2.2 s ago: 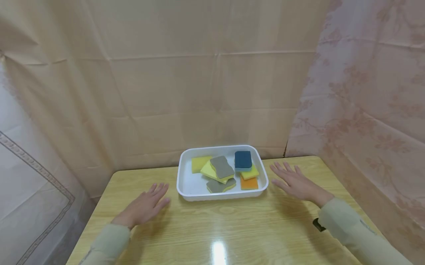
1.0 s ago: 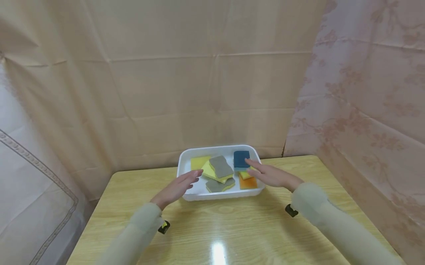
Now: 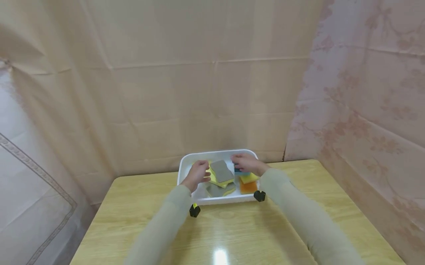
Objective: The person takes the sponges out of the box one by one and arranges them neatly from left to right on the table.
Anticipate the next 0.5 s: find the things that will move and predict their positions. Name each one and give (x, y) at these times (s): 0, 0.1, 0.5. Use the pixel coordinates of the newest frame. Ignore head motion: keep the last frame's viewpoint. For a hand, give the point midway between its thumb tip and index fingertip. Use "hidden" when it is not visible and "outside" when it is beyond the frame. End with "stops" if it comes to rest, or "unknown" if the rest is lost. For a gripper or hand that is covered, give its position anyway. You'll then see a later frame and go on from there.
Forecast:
right hand: (232, 158) (231, 159) (225, 164)

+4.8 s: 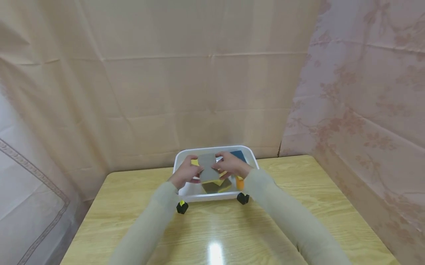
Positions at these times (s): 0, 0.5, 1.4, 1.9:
gray-topped yellow scouring sponge: (209, 167) (200, 173) (191, 183) (183, 191)
left hand: (202, 163) (192, 167) (183, 177) (175, 184)
right hand: (214, 162) (206, 166) (199, 175) (192, 181)

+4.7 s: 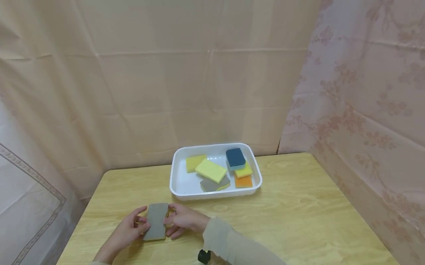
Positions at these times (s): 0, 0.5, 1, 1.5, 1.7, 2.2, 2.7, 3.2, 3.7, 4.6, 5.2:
gray-topped yellow scouring sponge: (156, 222) (157, 220) (152, 222) (152, 223) (153, 223) (153, 223) (153, 222) (152, 222) (153, 222) (155, 233) (155, 233)
left hand: (149, 216) (150, 216) (147, 218) (147, 220) (147, 220) (147, 221) (147, 221) (147, 221) (149, 218) (176, 198) (194, 187)
right hand: (164, 216) (166, 220) (161, 224) (160, 226) (161, 226) (161, 226) (161, 227) (161, 226) (166, 219) (187, 190) (208, 173)

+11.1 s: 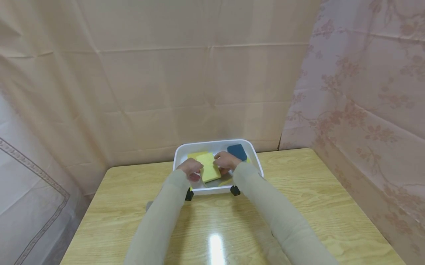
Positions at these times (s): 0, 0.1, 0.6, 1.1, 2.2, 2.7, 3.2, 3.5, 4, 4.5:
pale yellow rectangular sponge: (209, 167) (208, 166) (205, 162) (202, 159) (197, 168) (195, 180) (191, 187) (190, 192) (187, 200) (185, 207)
left hand: (202, 168) (201, 169) (198, 162) (195, 160) (188, 168) (187, 178) (183, 184) (181, 189) (179, 196) (178, 203)
right hand: (215, 161) (215, 161) (213, 159) (210, 157) (206, 165) (205, 175) (201, 180) (199, 185) (197, 193) (195, 200)

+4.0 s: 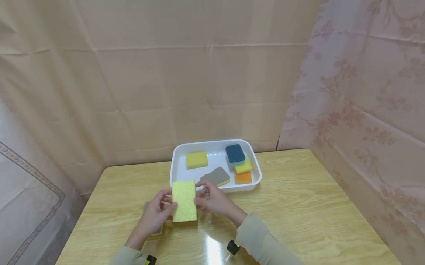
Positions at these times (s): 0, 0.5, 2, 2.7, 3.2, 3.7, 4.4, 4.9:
pale yellow rectangular sponge: (184, 201) (183, 208) (179, 215) stops
left hand: (176, 197) (175, 204) (171, 211) (173, 211) (174, 213) (173, 216) (173, 214) (172, 209)
right hand: (195, 193) (193, 201) (191, 208) (192, 212) (194, 215) (194, 216) (192, 215) (190, 211)

